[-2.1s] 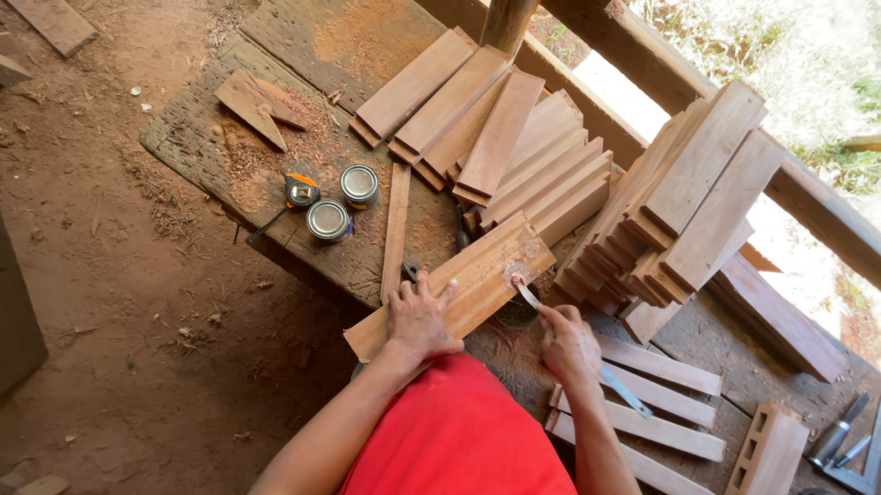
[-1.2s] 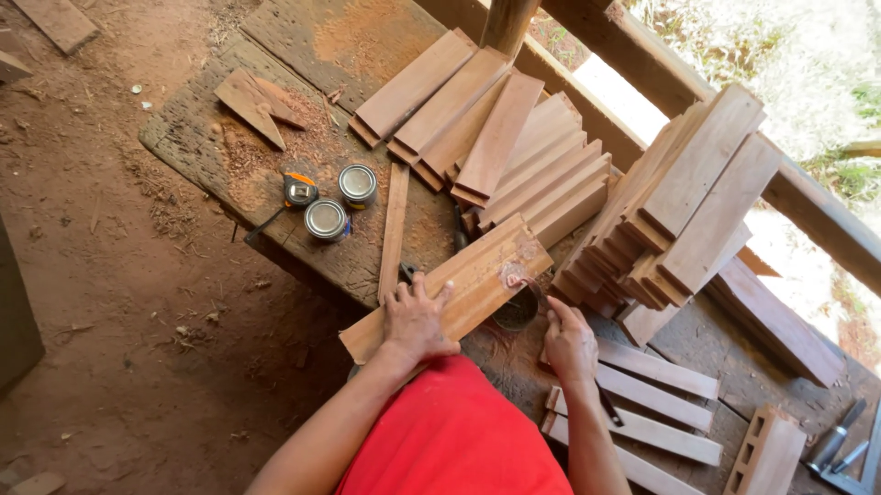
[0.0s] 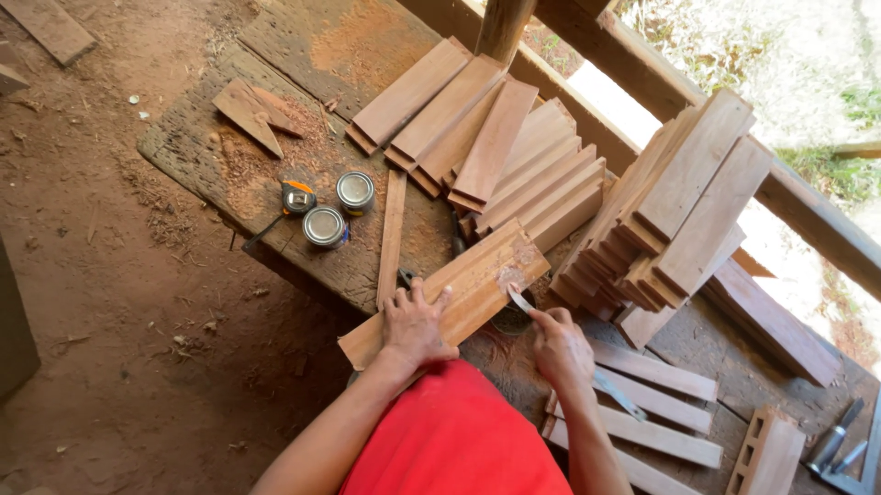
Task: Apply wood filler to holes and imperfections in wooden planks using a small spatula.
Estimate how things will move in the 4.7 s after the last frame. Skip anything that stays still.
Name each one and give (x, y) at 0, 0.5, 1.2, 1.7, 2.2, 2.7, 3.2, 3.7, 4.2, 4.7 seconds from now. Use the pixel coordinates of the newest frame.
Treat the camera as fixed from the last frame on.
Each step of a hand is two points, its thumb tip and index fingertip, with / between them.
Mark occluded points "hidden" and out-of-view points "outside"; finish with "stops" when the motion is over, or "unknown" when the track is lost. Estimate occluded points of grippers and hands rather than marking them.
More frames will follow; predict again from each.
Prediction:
thin metal blade spatula: (573, 351) (572, 349) (526, 322) (574, 351) (572, 351) (535, 317) (559, 342) (577, 354) (549, 325) (569, 347)
right hand: (536, 324)/(532, 312) (537, 321)/(534, 310) (529, 318)/(529, 305) (539, 320)/(536, 311) (536, 317)/(533, 305) (534, 314)/(538, 302) (541, 314)/(541, 299) (544, 313)/(541, 304) (530, 308)/(533, 292) (542, 324)/(540, 306)

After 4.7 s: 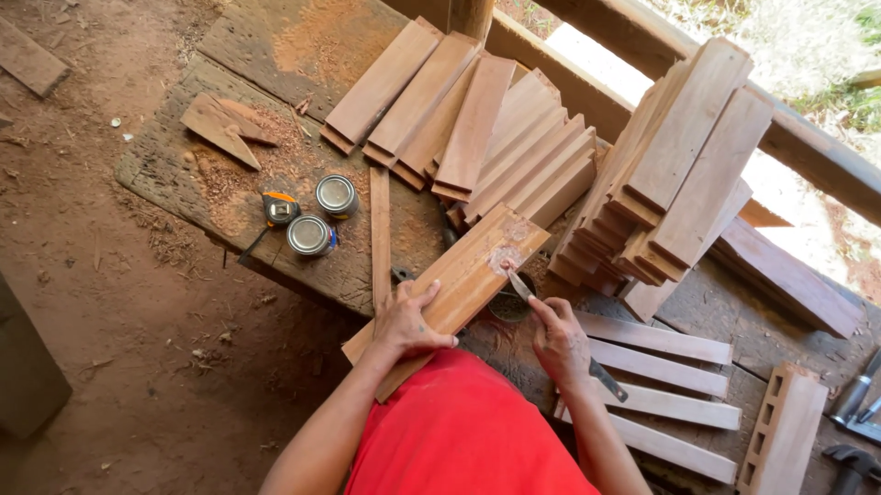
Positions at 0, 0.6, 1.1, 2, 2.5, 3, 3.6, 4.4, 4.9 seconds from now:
thin metal blade spatula: (564, 337) (523, 317) (554, 382) (685, 404) (687, 392) (687, 408) (592, 366) (558, 337) (523, 316)
wide wooden board with filler blob: (450, 296) (448, 297) (437, 277) (443, 258) (447, 267) stops
narrow wooden slat with notched end: (644, 366) (644, 366) (644, 366) (644, 366) (644, 364) (645, 375) (413, 292) (411, 278) (412, 276)
left hand: (451, 347)/(436, 284) (451, 343)/(434, 283) (436, 329)/(426, 266) (439, 301)/(411, 259) (478, 329)/(459, 295) (582, 396)/(609, 341) (424, 333)/(400, 307) (425, 306)/(391, 293) (426, 308)/(394, 295)
right hand: (535, 316)/(531, 298) (520, 292)/(518, 285) (551, 381)/(549, 372) (658, 381)/(661, 359) (655, 381)/(661, 357) (648, 400)/(658, 371) (582, 371)/(584, 348) (521, 311)/(514, 290) (514, 315)/(507, 293)

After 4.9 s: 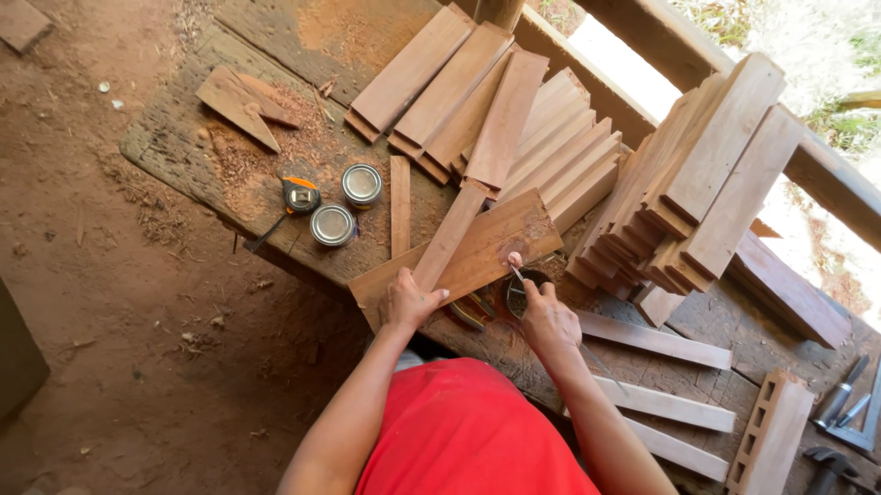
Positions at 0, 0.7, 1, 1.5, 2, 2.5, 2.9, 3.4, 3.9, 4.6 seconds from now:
thin metal blade spatula: (542, 307) (608, 323) (642, 341) (591, 329) (604, 337) (611, 331) (604, 337) (616, 352) (617, 327) (612, 333)
narrow wooden slat with notched end: (432, 261) (431, 319) (429, 321) (419, 325) (418, 336) (420, 333) (422, 341) (429, 335) (421, 333) (416, 329)
left hand: (445, 293)/(412, 279) (445, 339)/(417, 302) (447, 344)/(415, 305) (438, 343)/(409, 305) (441, 351)/(411, 314) (438, 351)/(408, 312) (441, 362)/(412, 321) (439, 356)/(410, 323) (437, 355)/(408, 322) (429, 349)/(398, 317)
right hand: (534, 305)/(527, 283) (587, 308)/(583, 282) (593, 319)/(590, 292) (580, 325)/(573, 297) (571, 311)/(568, 287) (581, 304)/(579, 284) (562, 313)/(557, 286) (577, 319)/(578, 294) (585, 310)/(582, 288) (575, 312)/(567, 294)

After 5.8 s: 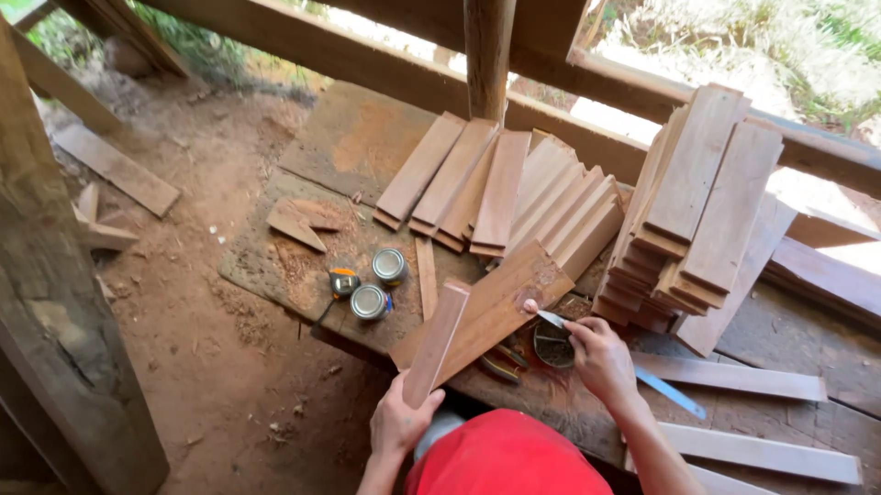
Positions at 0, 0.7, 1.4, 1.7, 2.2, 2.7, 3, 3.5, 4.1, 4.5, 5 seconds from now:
thin metal blade spatula: (619, 363) (612, 348) (573, 338) (575, 335) (580, 338) (585, 340) (604, 351) (602, 365) (592, 361) (583, 361) (594, 383)
narrow wooden slat with notched end: (423, 371) (446, 365) (446, 357) (430, 373) (432, 384) (428, 387) (417, 391) (424, 388) (432, 387) stops
left hand: (439, 392)/(411, 368) (461, 371)/(431, 342) (454, 381)/(437, 357) (429, 386)/(439, 364) (419, 398)/(440, 390) (415, 389)/(435, 396) (426, 398)/(427, 385) (433, 393)/(434, 367) (438, 402)/(441, 372) (437, 405)/(436, 373) (440, 410)/(436, 372)
right hand: (573, 336)/(568, 323) (566, 335)/(553, 321) (568, 331)/(558, 322) (560, 336)/(550, 319) (546, 325)/(533, 308) (546, 325)/(534, 306) (572, 327)/(565, 307) (598, 361)/(593, 342) (588, 360)/(584, 340) (578, 361)/(573, 343) (555, 363)/(549, 348)

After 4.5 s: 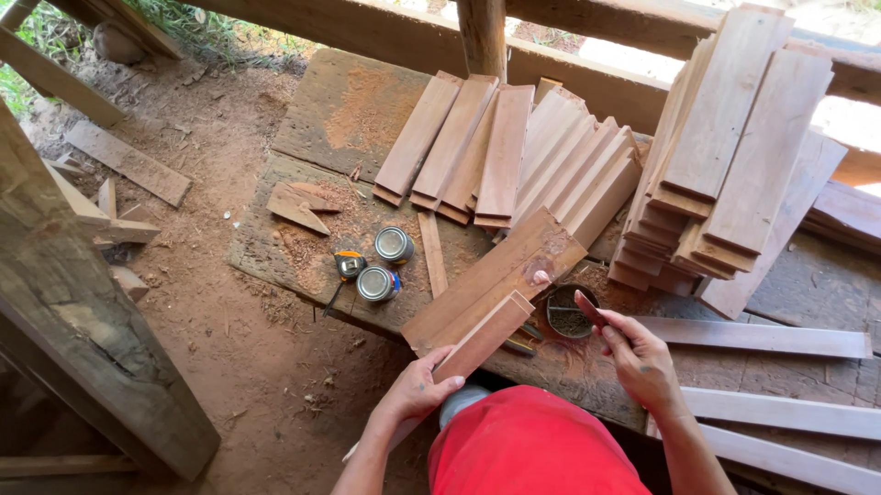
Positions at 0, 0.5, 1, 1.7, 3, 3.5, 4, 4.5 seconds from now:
thin metal blade spatula: (611, 331) (623, 356) (588, 358) (580, 355) (637, 359) (618, 355) (641, 354) (627, 329)
narrow wooden slat with notched end: (449, 371) (452, 371) (459, 373) (449, 383) (468, 379) (466, 383) (472, 382) (476, 389)
left hand: (460, 382)/(458, 349) (463, 388)/(457, 349) (472, 387)/(459, 350) (468, 386)/(457, 354) (474, 396)/(455, 356) (477, 398)/(459, 358) (481, 400)/(465, 357) (486, 407)/(471, 363)
right hand: (606, 331)/(600, 312) (580, 337)/(573, 321) (576, 353)/(565, 332) (573, 352)/(563, 335) (597, 339)/(590, 320) (573, 336)/(566, 315) (599, 337)/(601, 318) (582, 322)/(580, 306)

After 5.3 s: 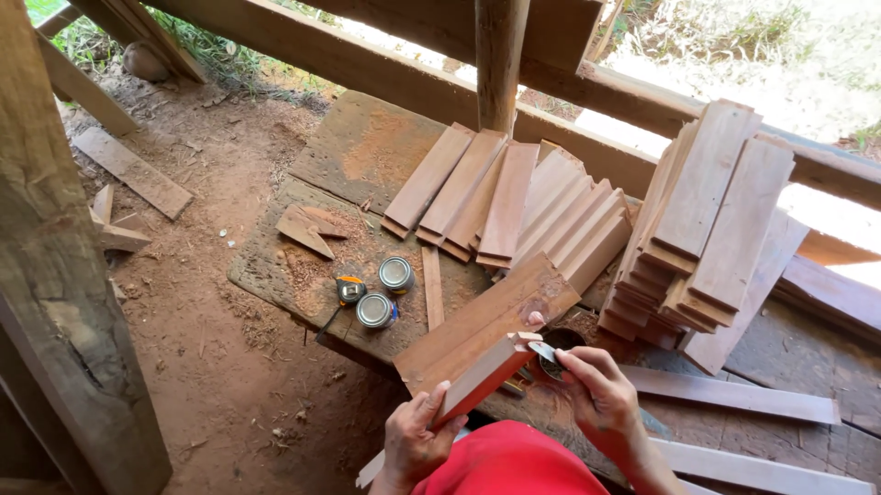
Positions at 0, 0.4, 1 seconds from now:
narrow wooden slat with notched end: (452, 401) (444, 380) (436, 358)
left hand: (463, 418)/(446, 381) (454, 395)/(432, 362) (449, 368)/(426, 338)
right hand: (566, 373)/(562, 352) (562, 376)/(557, 358) (556, 349)/(550, 331)

